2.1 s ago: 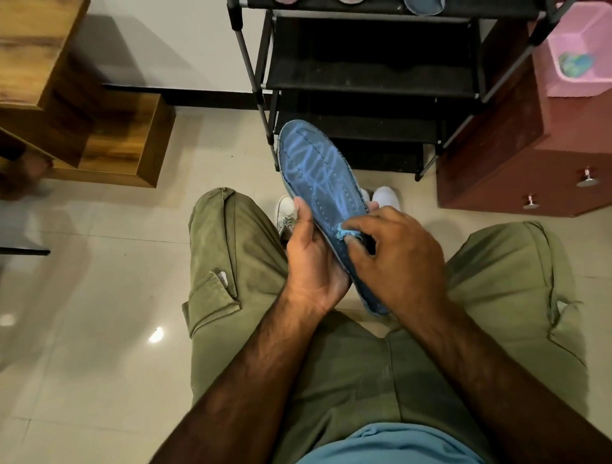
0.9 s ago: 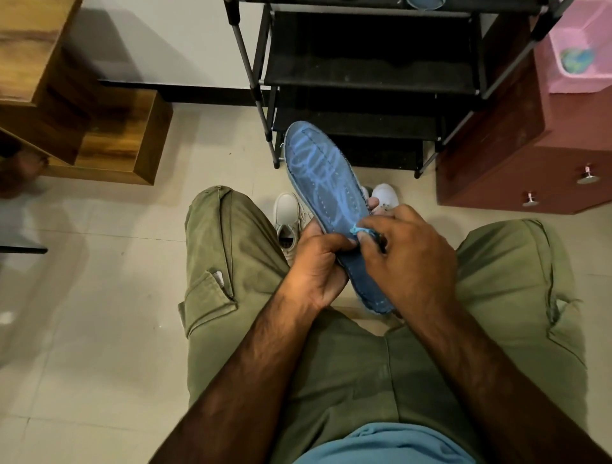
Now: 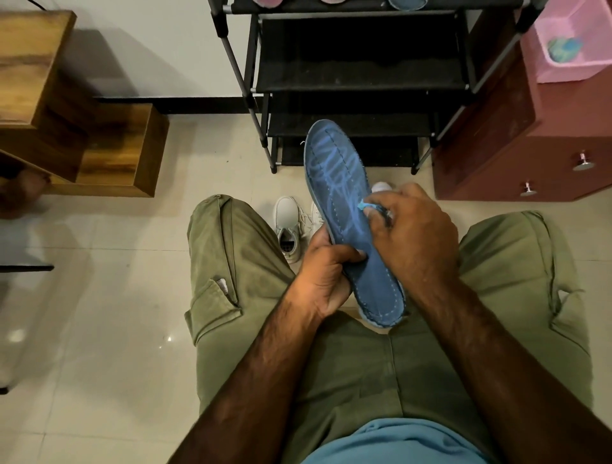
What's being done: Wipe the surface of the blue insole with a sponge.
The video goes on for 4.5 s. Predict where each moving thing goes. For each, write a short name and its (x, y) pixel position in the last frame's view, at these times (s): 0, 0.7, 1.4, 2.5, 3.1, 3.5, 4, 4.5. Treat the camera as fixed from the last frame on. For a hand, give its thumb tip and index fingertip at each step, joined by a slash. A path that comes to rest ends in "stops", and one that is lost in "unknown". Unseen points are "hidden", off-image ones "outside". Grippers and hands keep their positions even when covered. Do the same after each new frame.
blue insole: (352, 221) (362, 229) (354, 230) (351, 233) (353, 232) (352, 232) (349, 231) (346, 232)
small light blue sponge: (367, 206) (368, 190) (369, 233) (338, 227) (338, 227) (339, 239) (342, 240) (343, 223)
left hand: (366, 257)/(364, 213) (373, 266)/(370, 220) (358, 244)/(370, 219) (315, 209)/(363, 216) (318, 210)/(364, 216) (313, 210)/(358, 216) (323, 208)/(360, 215) (322, 210)/(357, 215)
right hand: (371, 205)/(370, 193) (373, 188)/(372, 177) (376, 241)/(366, 224) (346, 228)/(333, 217) (344, 221)/(334, 206) (342, 233)/(332, 219) (345, 237)/(339, 224) (348, 220)/(341, 210)

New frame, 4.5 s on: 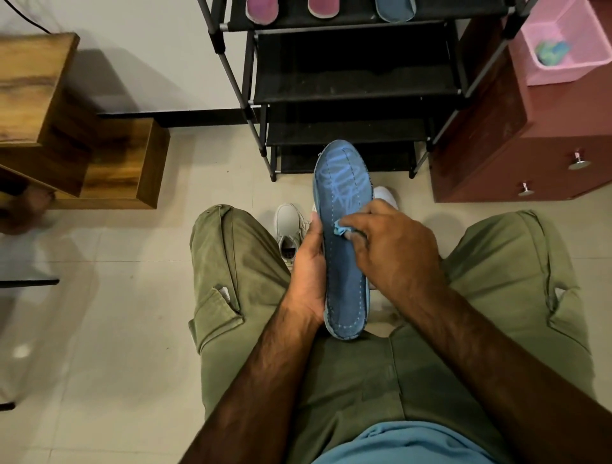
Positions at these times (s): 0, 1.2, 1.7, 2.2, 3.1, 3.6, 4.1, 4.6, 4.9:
small light blue sponge: (341, 229) (342, 241) (359, 216) (339, 236) (355, 225) (357, 228) (360, 225) (364, 225) (363, 214)
left hand: (320, 216)/(355, 220) (328, 219)/(365, 225) (328, 218)/(370, 229) (330, 215)/(364, 222) (354, 235)/(352, 210) (355, 240)/(360, 216) (360, 230)/(357, 216) (359, 225)/(360, 212) (360, 230)/(355, 209)
right hand: (345, 226)/(338, 216) (351, 248)/(339, 234) (369, 219)/(358, 201) (340, 237)/(331, 224) (373, 222)/(368, 218) (358, 232)/(363, 218) (373, 220)/(376, 218) (367, 227)/(360, 204) (367, 229)/(364, 194)

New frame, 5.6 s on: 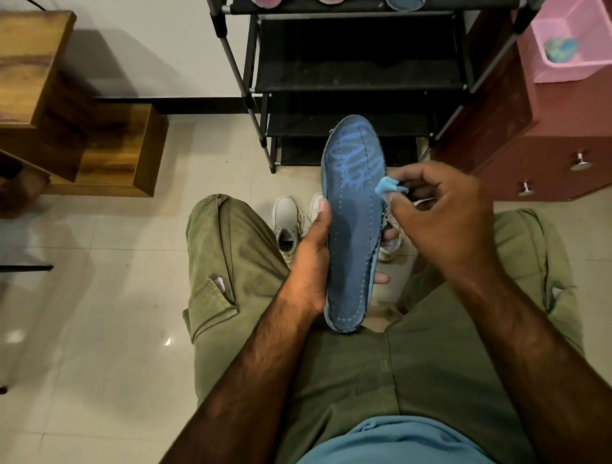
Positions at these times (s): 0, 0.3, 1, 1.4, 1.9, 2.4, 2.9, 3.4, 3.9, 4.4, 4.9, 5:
blue insole: (352, 223) (352, 224) (347, 225) (348, 223) (344, 220) (337, 219) (327, 213) (350, 225) (335, 202) (301, 218) stops
small light blue sponge: (388, 188) (361, 214) (334, 226) (357, 208) (349, 257) (329, 271) (355, 246) (375, 195) (383, 197) (356, 235) (346, 241) (350, 235)
left hand: (332, 204)/(376, 214) (324, 202)/(370, 211) (320, 206)/(361, 210) (326, 204)/(367, 211) (319, 208)/(364, 213) (310, 206)/(363, 211) (299, 205)/(346, 207) (329, 199)/(363, 209) (354, 227)/(360, 210) (335, 216)/(360, 224) (332, 211)/(360, 227) (329, 212)/(354, 223)
right hand: (394, 192)/(393, 170) (369, 220)/(360, 207) (336, 227)/(326, 215) (362, 212)/(356, 206) (353, 263)/(343, 251) (332, 275)/(321, 261) (359, 251)/(350, 236) (372, 198)/(373, 188) (378, 198)/(385, 192) (355, 232)/(358, 226) (355, 244)/(344, 228) (363, 241)/(352, 227)

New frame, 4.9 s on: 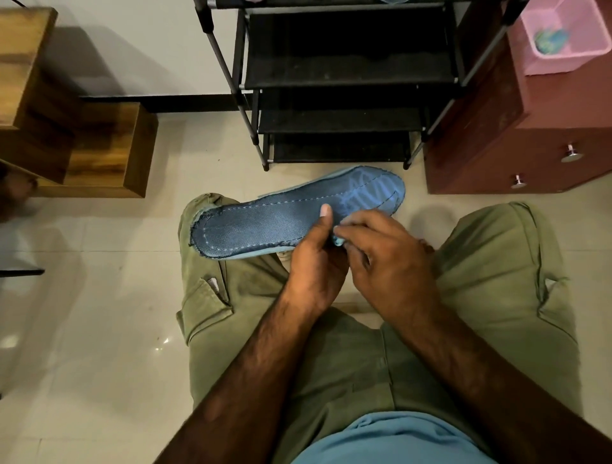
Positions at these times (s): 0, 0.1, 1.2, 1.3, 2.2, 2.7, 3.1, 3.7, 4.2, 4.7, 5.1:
blue insole: (298, 215) (296, 217) (294, 217) (294, 216) (293, 216) (297, 215) (294, 216) (295, 218) (295, 218) (292, 215) (300, 199)
small light blue sponge: (338, 238) (343, 232) (357, 233) (375, 218) (362, 234) (400, 201) (380, 219) (378, 214) (367, 229) (383, 217) (347, 273)
left hand: (325, 208)/(353, 223) (321, 209)/(347, 220) (319, 210)/(342, 206) (322, 210)/(339, 206) (318, 210)/(340, 207) (323, 210)/(341, 205) (324, 212)/(342, 208) (322, 211)/(338, 210) (322, 214)/(344, 212) (335, 223)/(342, 216) (320, 216)/(346, 208)
right hand: (348, 241)/(336, 225) (356, 238)/(345, 223) (374, 238)/(361, 228) (391, 220)/(378, 209) (373, 237)/(361, 230) (417, 205)/(401, 196) (394, 219)/(379, 211) (385, 215)/(377, 205) (381, 230)/(367, 223) (392, 221)/(383, 202) (352, 278)/(344, 259)

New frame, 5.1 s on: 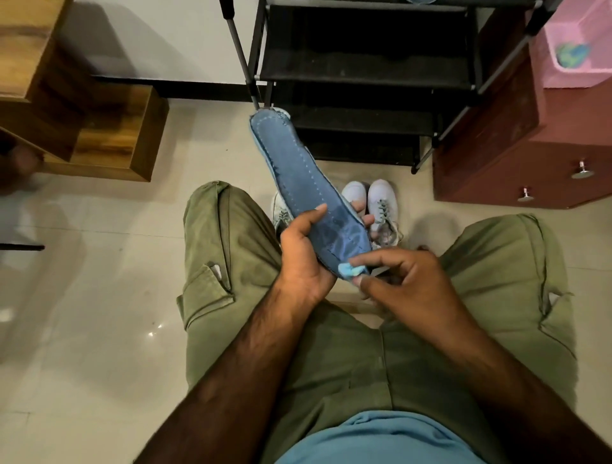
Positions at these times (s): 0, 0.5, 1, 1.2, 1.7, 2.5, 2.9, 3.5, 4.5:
blue insole: (310, 193) (329, 200) (326, 195) (317, 197) (317, 200) (329, 199) (333, 202) (320, 197) (342, 204)
small light blue sponge: (351, 271) (345, 210) (355, 220) (359, 248) (364, 255) (360, 229) (356, 216) (362, 249) (348, 225)
left hand: (328, 212)/(355, 206) (336, 206)/(358, 208) (331, 209)/(357, 207) (315, 202)/(353, 214) (312, 205)/(358, 210) (321, 206)/(352, 206) (325, 209)/(355, 209) (314, 207)/(355, 210) (315, 201)/(354, 207)
right hand: (356, 276)/(350, 257) (350, 213)/(344, 199) (355, 222)/(357, 209) (361, 248)/(362, 235) (365, 255)/(366, 241) (363, 228)/(365, 217) (359, 218)/(362, 208) (365, 252)/(362, 240) (359, 227)/(346, 216)

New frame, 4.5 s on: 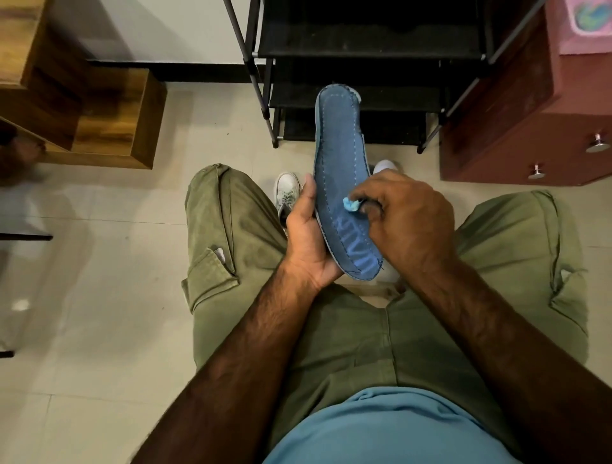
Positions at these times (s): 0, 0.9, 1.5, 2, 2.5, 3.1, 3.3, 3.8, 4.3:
blue insole: (345, 183) (346, 181) (342, 179) (334, 180) (332, 176) (332, 174) (331, 171) (324, 173) (318, 176)
small light blue sponge: (352, 204) (358, 211) (359, 217) (339, 243) (346, 230) (348, 239) (361, 230) (361, 250) (356, 267)
left hand: (317, 180)/(358, 186) (318, 181)/(358, 185) (313, 180)/(352, 187) (308, 180)/(355, 190) (301, 177)/(355, 180) (300, 178)/(357, 181) (298, 178)/(355, 181) (293, 180)/(345, 186) (293, 177)/(351, 179)
right hand: (364, 206)/(350, 195) (369, 210)/(358, 202) (368, 216)/(356, 207) (349, 247)/(336, 239) (354, 235)/(341, 222) (358, 241)/(345, 234) (370, 230)/(358, 223) (374, 252)/(359, 245) (370, 271)/(351, 263)

